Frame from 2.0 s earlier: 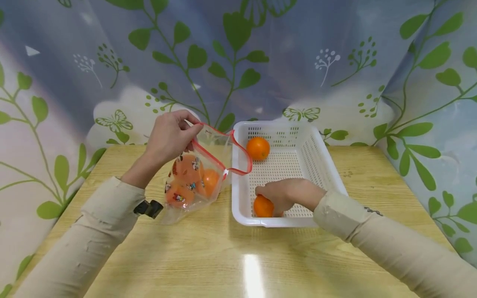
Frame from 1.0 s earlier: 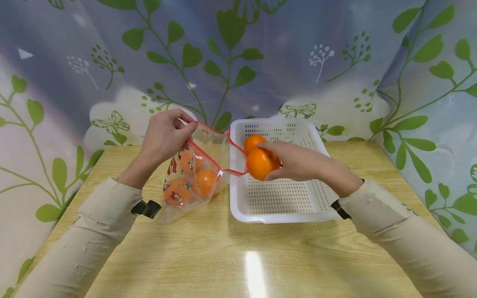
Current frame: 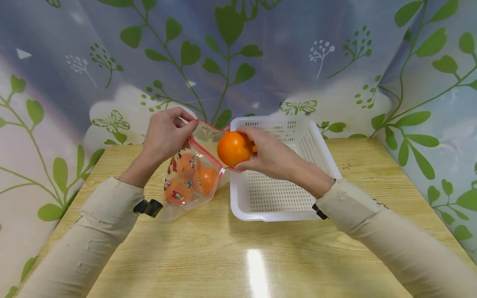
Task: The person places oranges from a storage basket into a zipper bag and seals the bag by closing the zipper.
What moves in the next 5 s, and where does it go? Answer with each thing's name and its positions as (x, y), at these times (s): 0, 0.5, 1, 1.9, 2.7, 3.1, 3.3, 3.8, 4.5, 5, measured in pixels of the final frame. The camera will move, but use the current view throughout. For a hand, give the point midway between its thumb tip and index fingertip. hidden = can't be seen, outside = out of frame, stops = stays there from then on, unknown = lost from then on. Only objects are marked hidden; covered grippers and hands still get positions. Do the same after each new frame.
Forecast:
orange: (234, 149) (224, 147) (220, 145) (218, 168) stops
right hand: (235, 151) (225, 148) (222, 147) (236, 140) (256, 141) (254, 145) (248, 145) (248, 146) (256, 146) (250, 135)

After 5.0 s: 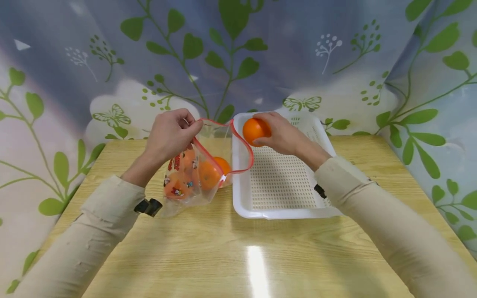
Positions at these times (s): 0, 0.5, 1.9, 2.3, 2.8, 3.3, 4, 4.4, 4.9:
orange: (256, 132) (254, 134) (225, 147) (222, 146) (217, 158) (217, 158) (218, 153) (214, 147) (210, 144)
left hand: (201, 129) (202, 128) (205, 130) (207, 131) (207, 130) (206, 127) (190, 113) (184, 109) (182, 110)
right hand: (253, 132) (251, 135) (224, 148) (221, 147) (222, 144) (235, 147) (237, 149) (229, 150) (224, 139)

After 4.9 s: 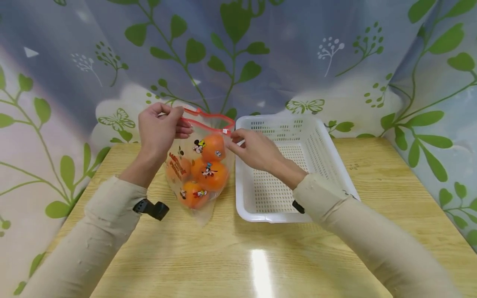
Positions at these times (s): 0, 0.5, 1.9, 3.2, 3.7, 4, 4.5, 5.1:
orange: (212, 147) (206, 146) (198, 142) (196, 147) (193, 148) (191, 150) (189, 150) (183, 158)
left hand: (185, 113) (177, 116) (219, 118) (223, 130) (221, 132) (218, 133) (208, 133) (192, 133)
right hand: (227, 142) (224, 138) (224, 128) (228, 136) (225, 137) (225, 138) (228, 137) (235, 133)

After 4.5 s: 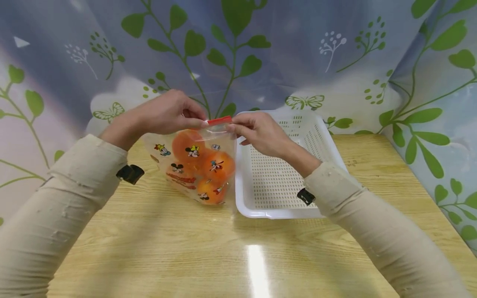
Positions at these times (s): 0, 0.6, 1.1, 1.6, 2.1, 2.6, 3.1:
clear cartoon-print zipper bag with red seal: (194, 161) (192, 160) (191, 160) (190, 160) (189, 160) (172, 178) (183, 174)
orange: (189, 147) (183, 155) (180, 156) (179, 156) (176, 156) (153, 176) (166, 162)
left hand: (208, 129) (191, 129) (171, 132) (155, 134) (133, 135) (108, 141) (138, 128)
right hand: (228, 133) (235, 129) (239, 128) (240, 128) (240, 130) (229, 145) (231, 135)

